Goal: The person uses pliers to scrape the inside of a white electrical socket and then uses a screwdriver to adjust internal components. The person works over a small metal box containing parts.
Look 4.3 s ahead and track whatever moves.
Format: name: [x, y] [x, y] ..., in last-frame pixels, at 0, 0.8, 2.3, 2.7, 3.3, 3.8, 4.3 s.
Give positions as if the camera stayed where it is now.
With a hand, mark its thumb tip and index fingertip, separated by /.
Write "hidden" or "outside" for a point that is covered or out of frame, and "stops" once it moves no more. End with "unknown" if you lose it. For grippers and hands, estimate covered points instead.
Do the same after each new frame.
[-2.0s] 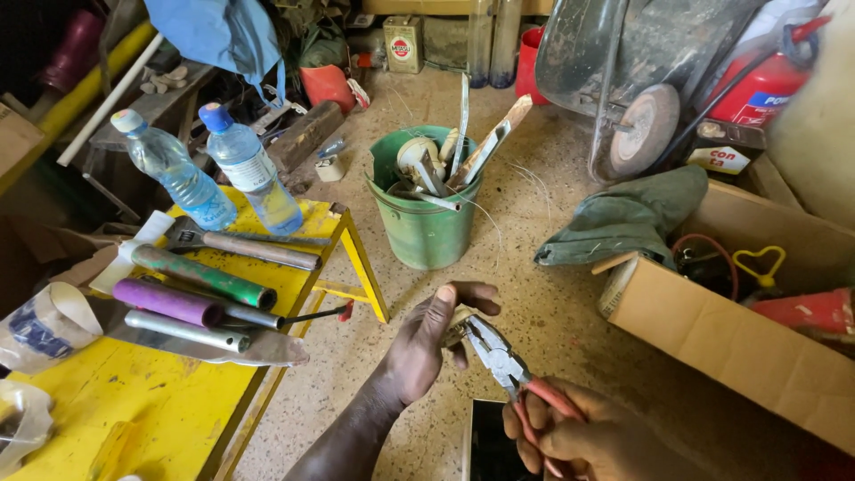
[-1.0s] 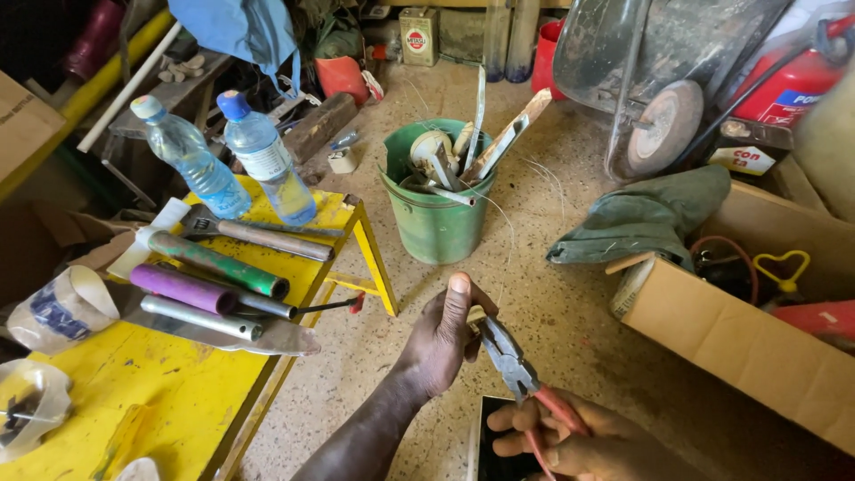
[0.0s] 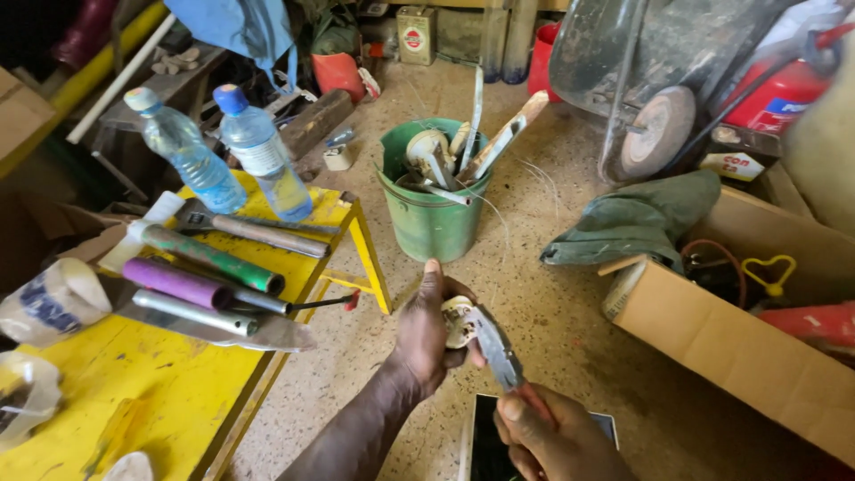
red-handled pliers: [514, 382] [538, 344] [568, 311] [563, 314] [568, 320] [561, 328] [544, 324]
white electrical socket piece: [458, 322] [455, 322] [518, 340] [520, 343] [517, 342] [507, 329] [497, 327]
left hand: [429, 264]/[469, 305] [429, 259]/[462, 305] [537, 370]/[537, 327] [541, 366]/[539, 327] [545, 374]/[532, 325] [532, 352]/[527, 315] [523, 351]/[508, 313]
right hand: [505, 397]/[504, 435] [517, 378]/[507, 367] [552, 346]/[546, 339] [550, 343]/[544, 347] [555, 350]/[547, 341] [559, 378]/[536, 329] [543, 380]/[535, 338]

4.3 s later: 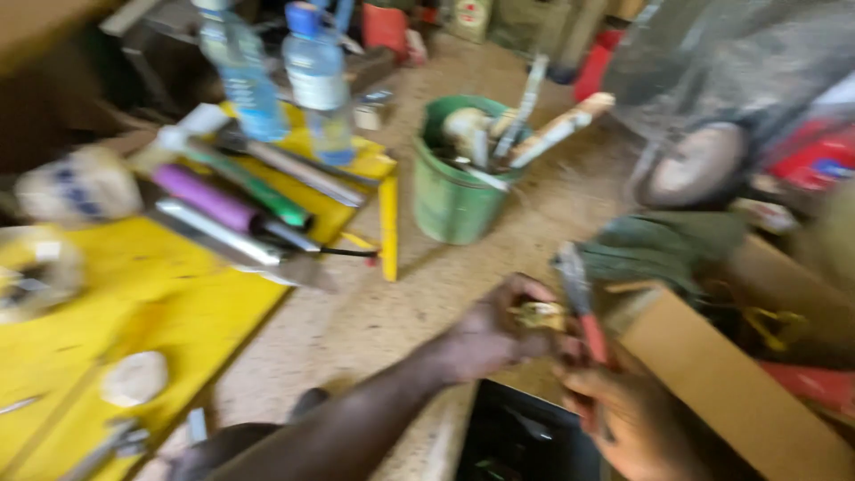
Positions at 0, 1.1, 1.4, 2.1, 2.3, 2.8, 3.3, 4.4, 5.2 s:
red-handled pliers: [588, 323] [217, 282] [216, 290] stops
white electrical socket piece: [538, 315] [477, 289] [460, 282] [464, 299] [485, 298] [499, 303] [487, 312] [487, 319] [487, 342]
yellow-handled screwdriver: [100, 361] [100, 361] [119, 350] [575, 378] [615, 370] [631, 370] [602, 375] [615, 369] [613, 391]
right hand: [566, 377]/[565, 335] [224, 311]/[208, 312] [177, 316]/[173, 323] [573, 394]/[569, 399] [597, 397]/[602, 370] [616, 392]/[623, 378] [594, 395]/[589, 391] [597, 385]/[589, 387] [591, 405]/[604, 430]

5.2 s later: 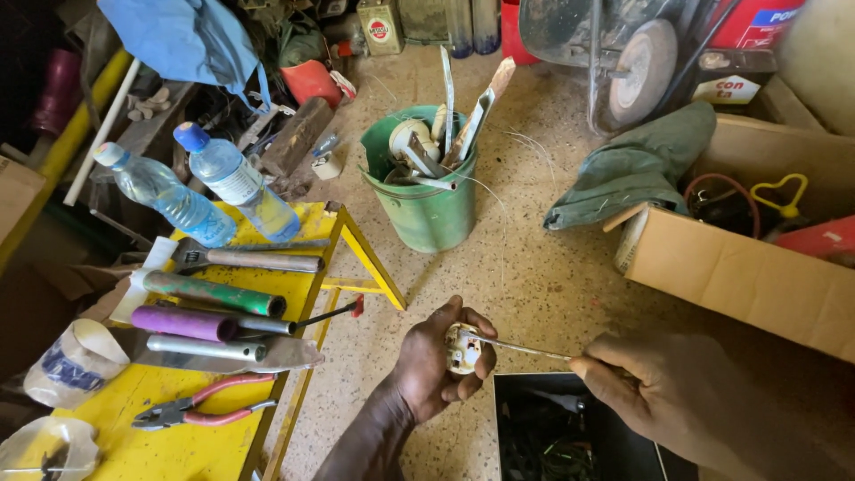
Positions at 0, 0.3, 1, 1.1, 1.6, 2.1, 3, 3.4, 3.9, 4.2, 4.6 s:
white electrical socket piece: [462, 349] [504, 367] [452, 320] [456, 321] [466, 338] [466, 348] [465, 328] [506, 329] [515, 336] [516, 331] [527, 330]
yellow-handled screwdriver: [569, 358] [568, 354] [566, 346] [567, 346] [569, 349] [571, 360] [577, 331] [533, 314] [532, 298] [536, 291] [555, 289]
left hand: [455, 295]/[490, 334] [501, 303]/[531, 359] [422, 273]/[481, 299] [427, 274]/[485, 302] [458, 287]/[496, 322] [468, 300]/[494, 337] [421, 273]/[491, 308] [487, 296]/[519, 298] [500, 299]/[527, 320] [496, 308]/[515, 315] [508, 309]/[514, 316]
right hand: [577, 370]/[602, 387] [562, 333]/[582, 374] [577, 359]/[551, 339] [584, 355]/[561, 347] [579, 359]/[576, 363] [586, 375]/[594, 387] [586, 344]/[590, 333] [527, 340]/[528, 343] [524, 324]/[527, 330] [526, 323]/[537, 328] [537, 323]/[549, 314]

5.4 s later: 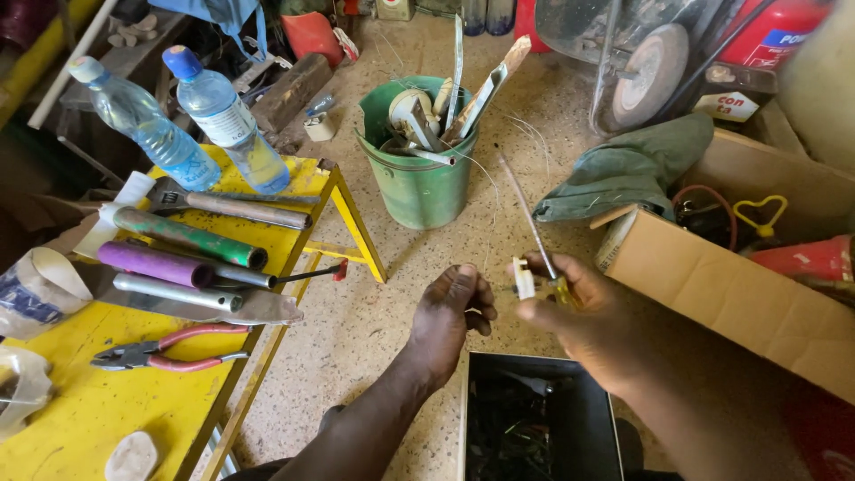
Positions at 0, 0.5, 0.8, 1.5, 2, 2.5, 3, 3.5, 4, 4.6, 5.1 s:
white electrical socket piece: [524, 278] [555, 285] [560, 286] [565, 286] [566, 285] [519, 286] [507, 283] [498, 289] [500, 297] [482, 307] [438, 280]
yellow-handled screwdriver: [548, 262] [554, 250] [558, 249] [565, 249] [568, 248] [519, 263] [545, 262] [536, 272] [534, 278] [518, 291] [557, 305]
left hand: [468, 266]/[485, 287] [507, 289]/[514, 293] [510, 298]/[523, 289] [517, 309]/[519, 294] [529, 321]/[529, 318] [495, 274]/[537, 290] [483, 270]/[510, 279] [469, 264]/[517, 264] [475, 271]/[519, 266] [468, 274]/[514, 295] [412, 237]/[465, 258]
right hand: [524, 316]/[528, 266] [582, 289]/[543, 284] [589, 290]/[548, 287] [597, 295]/[546, 277] [594, 293]/[554, 275] [511, 326]/[518, 276] [528, 308]/[532, 287] [520, 314]/[525, 294] [521, 321]/[523, 303] [511, 333]/[513, 320] [575, 323]/[561, 317]

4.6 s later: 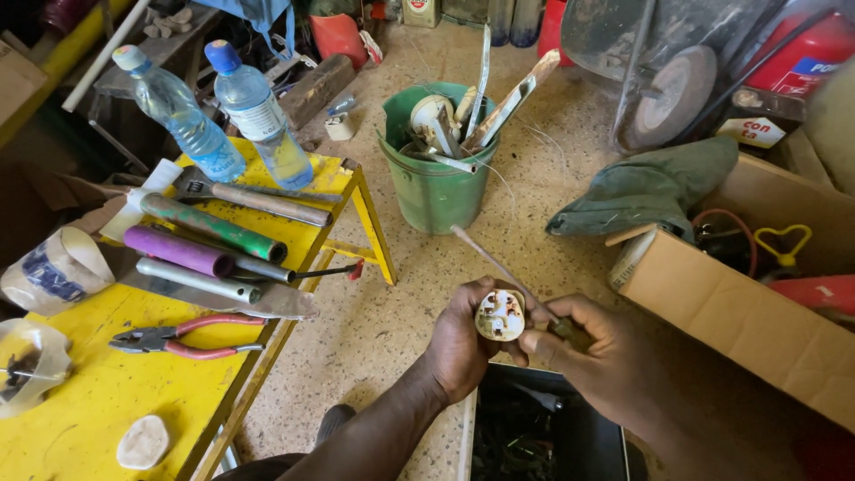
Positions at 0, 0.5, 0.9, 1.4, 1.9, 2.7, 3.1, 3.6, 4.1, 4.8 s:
white electrical socket piece: [500, 315] [457, 285] [469, 289] [470, 289] [473, 296] [467, 289] [461, 285] [467, 286] stops
yellow-handled screwdriver: [537, 302] [574, 319] [573, 317] [564, 321] [574, 315] [568, 307] [574, 304] stops
left hand: [488, 282]/[533, 306] [433, 241]/[485, 266] [455, 255]/[494, 271] [449, 252]/[493, 269] [454, 254]/[503, 278] [438, 246]/[492, 272] [426, 239]/[487, 268] [430, 236]/[479, 267] [431, 236]/[481, 268] [435, 236]/[488, 269]
right hand: [527, 344]/[530, 331] [593, 338]/[577, 332] [586, 334]/[577, 325] [576, 336]/[567, 323] [584, 329]/[576, 320] [574, 325]/[572, 312] [579, 317]/[578, 314] [578, 319]/[580, 314] [579, 315]/[583, 312] [587, 298]/[622, 335]

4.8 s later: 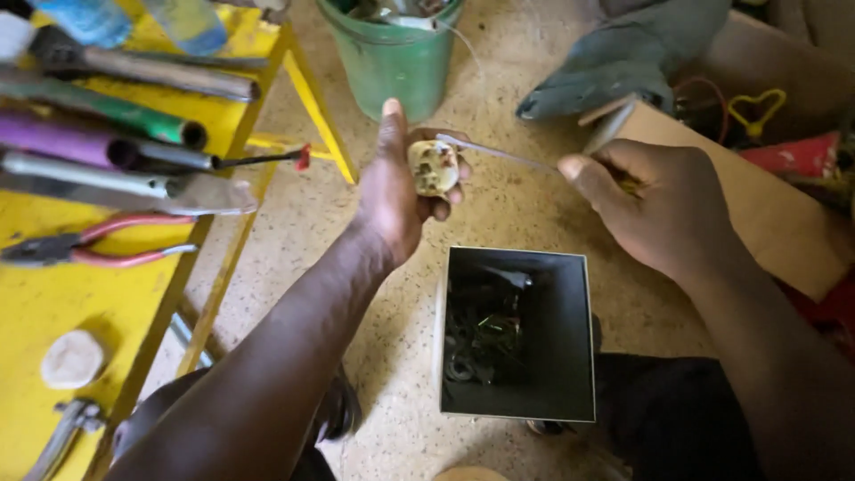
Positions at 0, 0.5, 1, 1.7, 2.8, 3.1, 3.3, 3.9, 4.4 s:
white electrical socket piece: [433, 167] [438, 174] [440, 172] [447, 177] [481, 238] [490, 236] [485, 225] [486, 226] [509, 255]
yellow-handled screwdriver: [553, 170] [546, 178] [546, 215] [548, 230] [587, 212] [576, 192] [560, 198] [569, 195] [586, 207]
left hand: [386, 103]/[452, 144] [400, 111]/[468, 151] [418, 112]/[468, 149] [451, 121]/[463, 152] [513, 213]/[507, 217] [530, 195]/[499, 214] [502, 170]/[512, 219] [514, 183]/[482, 215] [550, 271]/[524, 250]
right hand: [567, 168]/[603, 208] [560, 184]/[595, 204] [557, 212]/[577, 229] [556, 223]/[575, 238] [598, 208]/[615, 238] [597, 208]/[582, 224] [580, 216]/[565, 222] [582, 210]/[581, 229] [603, 219]/[598, 238]

